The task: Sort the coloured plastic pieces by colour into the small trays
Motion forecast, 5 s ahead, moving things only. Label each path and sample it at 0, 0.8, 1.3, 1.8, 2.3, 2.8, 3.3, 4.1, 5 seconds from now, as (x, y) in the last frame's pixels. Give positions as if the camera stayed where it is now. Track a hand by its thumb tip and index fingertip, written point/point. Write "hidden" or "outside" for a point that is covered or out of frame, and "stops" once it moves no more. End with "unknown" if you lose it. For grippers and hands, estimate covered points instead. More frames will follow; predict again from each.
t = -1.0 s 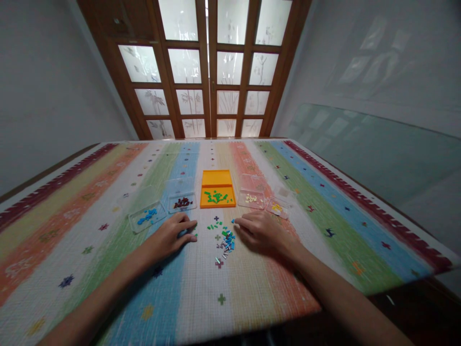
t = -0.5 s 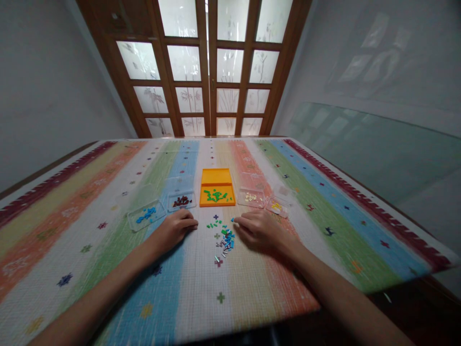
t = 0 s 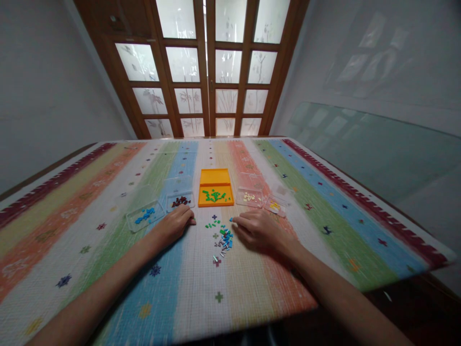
small green plastic piece: (197, 215) (202, 196) (211, 190) hidden hidden hidden hidden hidden hidden
left hand: (191, 219)/(191, 225) (202, 196)/(199, 201) (210, 189)/(208, 194) (205, 190)/(213, 191) (220, 220)/(224, 223) (226, 224)/(229, 225) (218, 219)/(225, 223) (227, 220)/(233, 220) (228, 228)/(235, 222)
right hand: (237, 225)/(242, 234) (236, 226)/(240, 234) (239, 222)/(242, 230) (239, 222)/(242, 230) (241, 219)/(242, 225) stops

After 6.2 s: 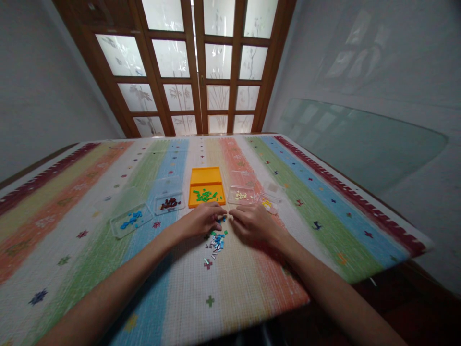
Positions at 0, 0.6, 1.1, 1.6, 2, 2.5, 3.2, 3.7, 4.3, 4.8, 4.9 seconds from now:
left hand: (221, 226)/(228, 219) (216, 221)/(220, 228) (217, 218)/(220, 223) (226, 227)/(231, 229) (228, 228)/(226, 235) (226, 224)/(226, 232) (226, 224)/(227, 231) (224, 223)/(228, 228) (217, 224)/(217, 232) (222, 221)/(230, 223) (222, 222)/(227, 226)

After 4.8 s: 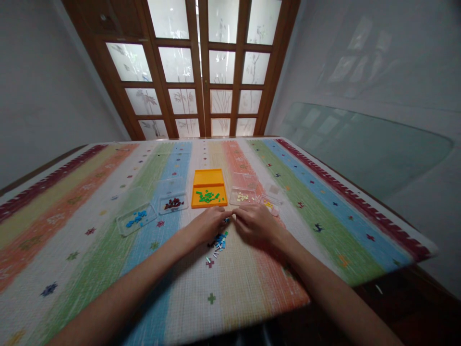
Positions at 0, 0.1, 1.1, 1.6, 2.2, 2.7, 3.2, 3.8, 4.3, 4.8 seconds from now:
small blue plastic piece: hidden hidden hidden (176, 203) (141, 211) hidden hidden hidden hidden hidden
left hand: (224, 222)/(231, 223) (224, 222)/(229, 227) (221, 223)/(222, 233) (171, 207)/(177, 206) (138, 215)/(140, 214) (135, 213)/(138, 211) (136, 197)/(136, 208) (182, 223)/(172, 238) stops
right hand: (237, 217)/(237, 222) (238, 218)/(238, 223) (237, 218)/(238, 223) (236, 219)/(237, 224) (236, 219)/(240, 227) (236, 219)/(238, 227) (235, 219)/(239, 226) (222, 226)/(219, 229) (209, 230)/(210, 228) (203, 231)/(197, 233)

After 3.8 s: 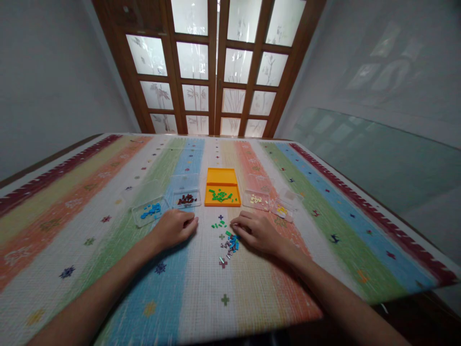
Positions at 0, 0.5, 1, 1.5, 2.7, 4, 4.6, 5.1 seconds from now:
small green plastic piece: (213, 227) (213, 227) (213, 228) (213, 230) (226, 187) hidden hidden hidden
small green plastic piece: (220, 226) (220, 226) (220, 226) (220, 226) (220, 226) hidden hidden (220, 213)
right hand: (235, 227)/(231, 230) (221, 229)/(221, 227) (214, 230)/(208, 231) (217, 230)/(216, 236) (229, 188)/(223, 188) (221, 231)/(212, 225) (218, 224)/(218, 230) (224, 214)/(221, 218)

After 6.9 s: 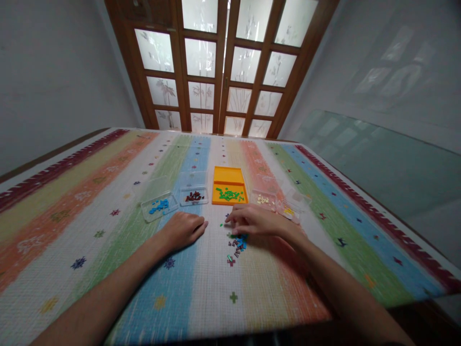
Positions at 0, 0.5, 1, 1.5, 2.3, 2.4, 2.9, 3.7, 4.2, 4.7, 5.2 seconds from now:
small green plastic piece: (222, 225) (221, 224) (228, 212) (235, 200) (242, 190) hidden hidden hidden hidden hidden hidden
small dark brown plastic piece: hidden hidden hidden hidden hidden hidden hidden hidden (235, 244) (233, 240) (209, 210)
left hand: (208, 224)/(196, 233) (207, 224)/(196, 233) (207, 224)/(196, 233) (207, 224)/(196, 233) (207, 224)/(196, 234) (207, 223)/(196, 234) (221, 237)/(218, 242) (234, 248)/(239, 246) (234, 245)/(238, 248) (229, 244)/(230, 252) (214, 226)/(217, 232)
right hand: (233, 233)/(225, 227) (224, 227)/(218, 228) (225, 229)/(223, 228) (236, 203)/(235, 205) (245, 194)/(239, 194) (245, 192)/(241, 193) (249, 238)/(244, 240) (250, 242)/(242, 242) (252, 220)/(248, 225) stops

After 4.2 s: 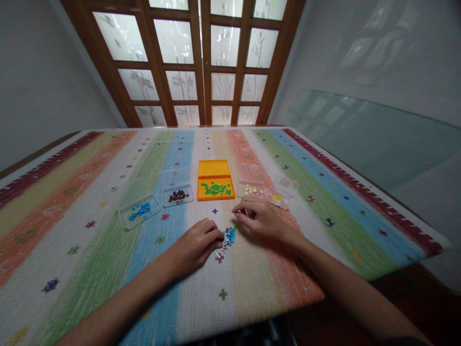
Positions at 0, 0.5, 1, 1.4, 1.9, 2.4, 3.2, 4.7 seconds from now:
small dark brown plastic piece: (223, 240) (220, 236) (192, 209) (172, 188) (170, 188) hidden hidden hidden
left hand: (221, 241)/(226, 244) (216, 241)/(219, 249) (200, 224)/(204, 229) (172, 189)/(173, 189) (171, 189)/(172, 187) (170, 189)/(171, 186) (180, 190)/(181, 184) (229, 248)/(231, 251)

